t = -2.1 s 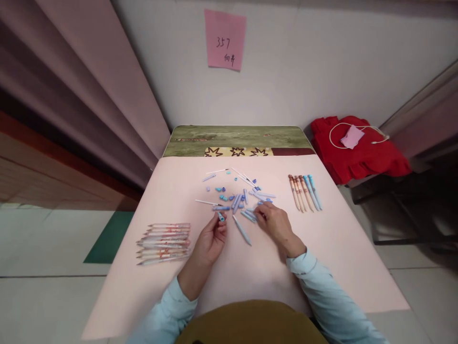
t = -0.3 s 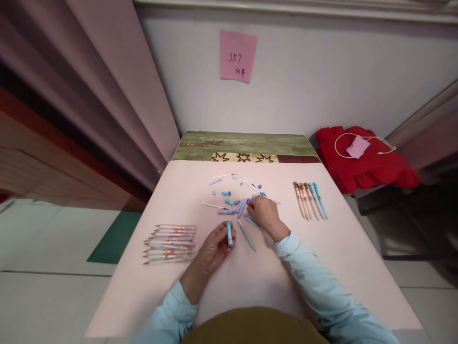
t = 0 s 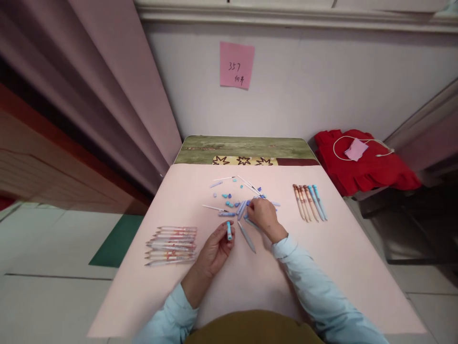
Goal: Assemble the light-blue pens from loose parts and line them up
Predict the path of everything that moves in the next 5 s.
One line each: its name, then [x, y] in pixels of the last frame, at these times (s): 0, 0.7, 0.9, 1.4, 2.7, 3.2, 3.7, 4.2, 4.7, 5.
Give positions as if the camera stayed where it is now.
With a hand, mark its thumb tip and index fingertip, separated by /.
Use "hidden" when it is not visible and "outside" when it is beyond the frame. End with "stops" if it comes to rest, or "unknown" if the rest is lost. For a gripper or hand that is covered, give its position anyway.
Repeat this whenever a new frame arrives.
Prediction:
light-blue pen upper barrel: [229, 230] [244, 222] [243, 228] [233, 227] [233, 226] [237, 229] [241, 232] [225, 224] stops
left hand: [228, 226]/[231, 224] [239, 221]/[239, 219] [240, 225]/[240, 224] [229, 226]/[231, 225] [229, 224]/[230, 225] [235, 224]/[233, 226] [238, 229]/[236, 230] [223, 222]/[222, 224] [227, 217]/[226, 219] [229, 219]/[227, 222]
right hand: [252, 207]/[251, 209] [252, 224]/[252, 225] [249, 231]/[248, 232] [276, 215]/[274, 216] [260, 217]/[259, 219] [246, 233]/[242, 235] [246, 238]/[245, 236] [251, 241]/[255, 240] [254, 244]/[256, 245] [254, 244]/[255, 245]

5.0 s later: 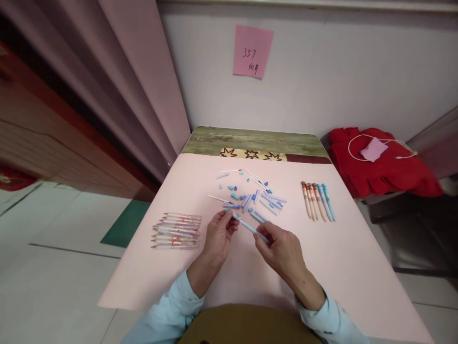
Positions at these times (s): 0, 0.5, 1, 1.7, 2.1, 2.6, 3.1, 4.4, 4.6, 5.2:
light-blue pen upper barrel: [233, 215] [239, 214] [240, 215] [240, 215] [242, 220] [247, 223] [248, 228] [248, 226] [248, 227] [238, 235]
light-blue pen lower barrel with refill: [253, 230] [259, 229] [260, 226] [257, 230] [259, 237] [260, 242] [261, 249] [256, 247] [254, 248] [243, 255]
left hand: [234, 210]/[232, 213] [240, 211]/[237, 214] [241, 212]/[238, 213] [248, 221]/[242, 215] [250, 227]/[244, 221] [255, 230]/[248, 224] [257, 235]/[255, 236] [254, 233]/[255, 232] [251, 230]/[251, 228] [237, 226]/[244, 229]
right hand: [258, 236]/[259, 238] [261, 233]/[261, 233] [261, 229]/[262, 223] [265, 233]/[262, 238] [264, 240]/[261, 245] [264, 247]/[261, 252] [262, 254]/[261, 261] [256, 254]/[259, 260] [253, 254]/[254, 261] [242, 261]/[244, 267]

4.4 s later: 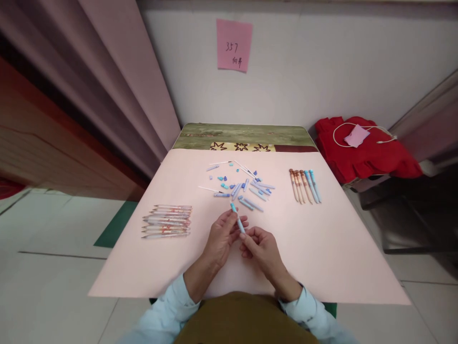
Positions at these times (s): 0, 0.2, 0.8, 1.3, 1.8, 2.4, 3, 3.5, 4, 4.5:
light-blue pen upper barrel: [235, 210] [235, 211] [225, 219] [213, 199] [235, 197] [240, 198] [235, 196] [238, 201] stops
light-blue pen lower barrel with refill: [241, 227] [240, 228] [230, 235] [218, 218] [232, 217] [234, 219] [230, 215] [231, 222] stops
left hand: [239, 216]/[242, 216] [236, 214]/[238, 213] [223, 210]/[231, 214] [211, 186]/[218, 189] [236, 192]/[237, 195] [242, 195]/[244, 195] [234, 190]/[238, 188] [239, 195]/[244, 199] stops
right hand: [241, 234]/[246, 242] [238, 234]/[241, 243] [228, 241]/[232, 249] [254, 215]/[253, 219] [252, 208]/[253, 207] [255, 198]/[256, 200] [272, 189]/[272, 191] [283, 189]/[281, 188] [268, 193]/[267, 193] [268, 193]/[265, 191]

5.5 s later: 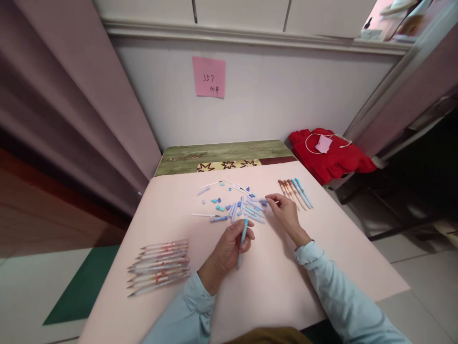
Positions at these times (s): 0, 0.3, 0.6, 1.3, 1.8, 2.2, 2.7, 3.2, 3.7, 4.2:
light-blue pen upper barrel: [245, 230] [252, 240] [244, 235] [238, 224] [244, 225] [245, 225] [246, 227] [247, 227] [242, 216] [258, 203]
light-blue pen lower barrel with refill: [240, 256] [242, 260] [239, 257] [236, 249] [239, 251] [239, 251] [238, 254] [240, 254] [245, 244] [266, 223]
turquoise pen topper: [220, 208] [220, 208] [228, 207] [248, 204] [248, 206] [247, 209] [248, 214] [248, 214] [241, 201] [255, 191]
left hand: [244, 221]/[252, 225] [251, 234]/[259, 239] [240, 232]/[250, 236] [236, 216]/[244, 218] [244, 220]/[250, 221] [245, 222]/[251, 222] [247, 223]/[252, 225] [248, 224]/[253, 227] [246, 209]/[248, 209] [268, 202]/[264, 199]
right hand: [268, 199]/[266, 200] [241, 203]/[238, 204] [219, 210]/[220, 205] [249, 202]/[248, 201] [249, 205]/[246, 204] [249, 208]/[246, 205] [249, 213]/[247, 213] [250, 214]/[248, 214] [261, 218]/[260, 218] [272, 229]/[270, 229]

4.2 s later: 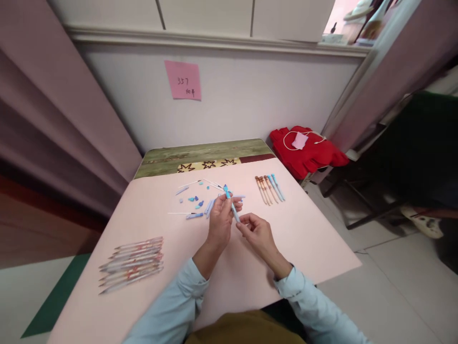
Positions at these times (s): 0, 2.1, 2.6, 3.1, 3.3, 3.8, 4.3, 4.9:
light-blue pen upper barrel: [230, 201] [278, 183] stops
light-blue pen lower barrel with refill: [237, 219] [285, 195] stops
turquoise pen topper: [226, 189] [275, 177] stops
right hand: [238, 223]/[239, 223] [255, 210]/[252, 211] [232, 209]/[232, 209] [231, 208]/[233, 207] [231, 210]/[233, 208] [234, 201]/[235, 199] [237, 202]/[239, 206] [241, 200]/[237, 203]

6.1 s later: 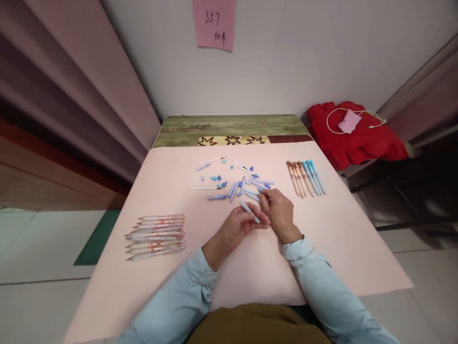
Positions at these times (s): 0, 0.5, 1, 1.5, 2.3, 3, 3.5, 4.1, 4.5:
light-blue pen lower barrel: [250, 212] [233, 202] [224, 202] [229, 213] [230, 201] [228, 201] [229, 203] [233, 205] [205, 208]
light-blue pen upper barrel: [252, 195] [252, 190] [234, 198] [237, 220] [253, 194] [248, 197] [248, 197] [250, 206] [223, 197]
small turquoise pen plunger: [219, 185] [219, 185] [219, 185] [232, 185] [256, 185] [252, 188] hidden hidden hidden
left hand: [258, 217]/[259, 215] [249, 200]/[249, 198] [240, 202]/[245, 202] [246, 223]/[252, 224] [250, 201]/[254, 204] [247, 200]/[246, 201] [248, 201]/[249, 205] [251, 201]/[253, 207] [225, 201]/[227, 203]
right hand: [262, 195]/[261, 194] [257, 195]/[257, 196] [245, 183]/[241, 185] [223, 188]/[220, 188] [257, 186]/[254, 181] [251, 195]/[249, 193] [253, 192]/[246, 192] [250, 195]/[247, 197] [284, 178]/[281, 179]

